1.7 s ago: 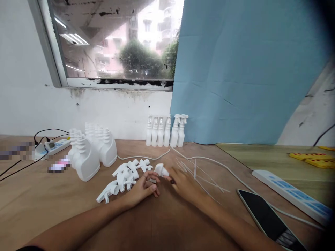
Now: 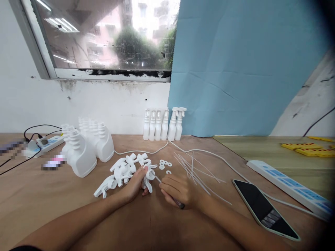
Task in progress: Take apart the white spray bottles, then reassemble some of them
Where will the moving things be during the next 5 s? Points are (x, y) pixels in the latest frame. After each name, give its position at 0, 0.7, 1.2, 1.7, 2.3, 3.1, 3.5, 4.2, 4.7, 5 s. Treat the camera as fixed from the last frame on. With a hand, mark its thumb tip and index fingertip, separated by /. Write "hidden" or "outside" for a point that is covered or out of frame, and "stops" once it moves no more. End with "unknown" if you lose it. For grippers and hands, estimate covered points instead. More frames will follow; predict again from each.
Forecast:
white trigger spray head: (149, 176) (148, 181) (145, 179) (147, 178) (149, 176) (152, 191) (149, 194) stops
small screwdriver with dark handle: (172, 195) (177, 183) (169, 199) (170, 202) (172, 189) (196, 178) (284, 233) (230, 169) (238, 170) (237, 170)
black smartphone: (264, 209) (264, 209) (264, 209) (264, 209) (264, 209) (264, 209) (262, 208) (219, 161) stops
small white ring gasket: hidden hidden (149, 177) (150, 176) (155, 173) (160, 170) stops
left hand: (147, 166)/(150, 177) (150, 168)/(150, 180) (148, 166)/(149, 177) (149, 166)/(150, 177) (147, 165)/(150, 174) (157, 185)/(154, 189) (155, 189)/(154, 191) stops
right hand: (164, 188)/(160, 191) (168, 177)/(166, 188) (161, 195)/(153, 192) (160, 190)/(153, 190) (166, 178)/(158, 178) (190, 172)/(183, 158) (262, 220)/(278, 218) (221, 169)/(224, 161) (237, 172)/(235, 168) (236, 172)/(234, 168)

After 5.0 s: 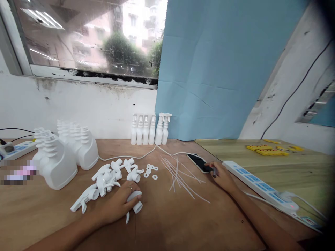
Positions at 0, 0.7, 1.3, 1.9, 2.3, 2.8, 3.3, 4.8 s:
left hand: (140, 195)/(140, 197) (140, 195)/(140, 198) (140, 195)/(140, 198) (141, 195)/(140, 198) (140, 195)/(144, 193) (139, 195)/(143, 194) (139, 194)/(143, 194) (139, 208)/(142, 203)

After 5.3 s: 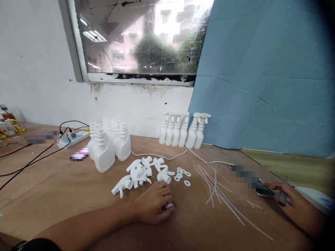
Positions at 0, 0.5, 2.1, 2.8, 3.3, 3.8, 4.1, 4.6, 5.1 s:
white trigger spray head: (169, 206) (168, 204) hidden hidden hidden hidden (157, 190) stops
small screwdriver with dark handle: hidden (283, 194) hidden hidden (279, 192) (281, 192) (285, 189) (296, 189) (291, 188)
left hand: (172, 210)/(175, 207) (171, 208)/(174, 205) (170, 202)/(173, 199) (168, 198)/(175, 196) (164, 196)/(173, 198) (166, 194)/(172, 196) (170, 150)/(170, 146) (168, 125)/(164, 122) (165, 128)/(162, 126)

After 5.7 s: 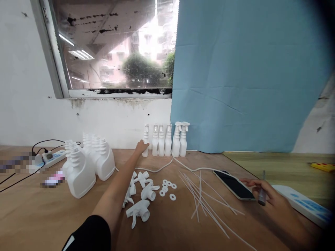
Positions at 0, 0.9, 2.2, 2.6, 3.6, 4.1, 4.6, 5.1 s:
small screwdriver with dark handle: (262, 191) (187, 159) hidden (197, 171) hidden hidden hidden hidden
white plastic bottle body: (150, 150) (155, 160) (153, 163) (151, 165) (148, 175) (148, 206) (139, 215) (123, 212)
white trigger spray head: (154, 133) (179, 148) (184, 149) (178, 154) (188, 171) hidden hidden hidden
right hand: (249, 190)/(249, 186) (168, 155)/(165, 143) (171, 155)/(170, 144) (169, 163)/(164, 147) unknown

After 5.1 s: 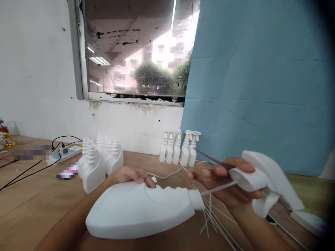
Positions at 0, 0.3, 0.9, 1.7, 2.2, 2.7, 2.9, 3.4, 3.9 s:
small screwdriver with dark handle: hidden (256, 138) (261, 157) (232, 180) (228, 183) (214, 180) (212, 177) (195, 205) (175, 201)
white plastic bottle body: (141, 211) (116, 180) (97, 178) (97, 179) (94, 174) stops
white trigger spray head: hidden (299, 140) (244, 140) (215, 173) (209, 173) (201, 172) (202, 169) (176, 197) (148, 192)
thin white dip tube: hidden (209, 159) (228, 200) (247, 228) (235, 229) (224, 210) (227, 219) outside hidden
left hand: (142, 183)/(155, 196) (114, 172)/(125, 162) (92, 181)/(89, 170) (97, 187)/(88, 174) (93, 181)/(84, 170) (93, 178)/(84, 168) (93, 177)/(80, 164) (166, 225)/(164, 204) (146, 189)/(152, 193)

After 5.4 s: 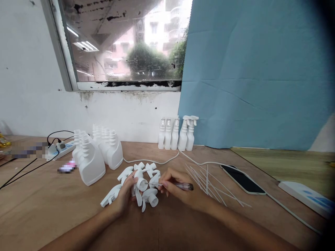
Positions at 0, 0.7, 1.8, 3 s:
small screwdriver with dark handle: (176, 185) (173, 185) (182, 180) (182, 185)
small white ring gasket: hidden (144, 185) (169, 183) (170, 183)
left hand: (139, 177)/(140, 182) (142, 178)/(146, 189) (149, 179)/(143, 169) (147, 181)/(147, 178)
right hand: (163, 181)/(164, 188) (161, 184)/(161, 188) (172, 184)/(169, 188) (176, 195)/(172, 195)

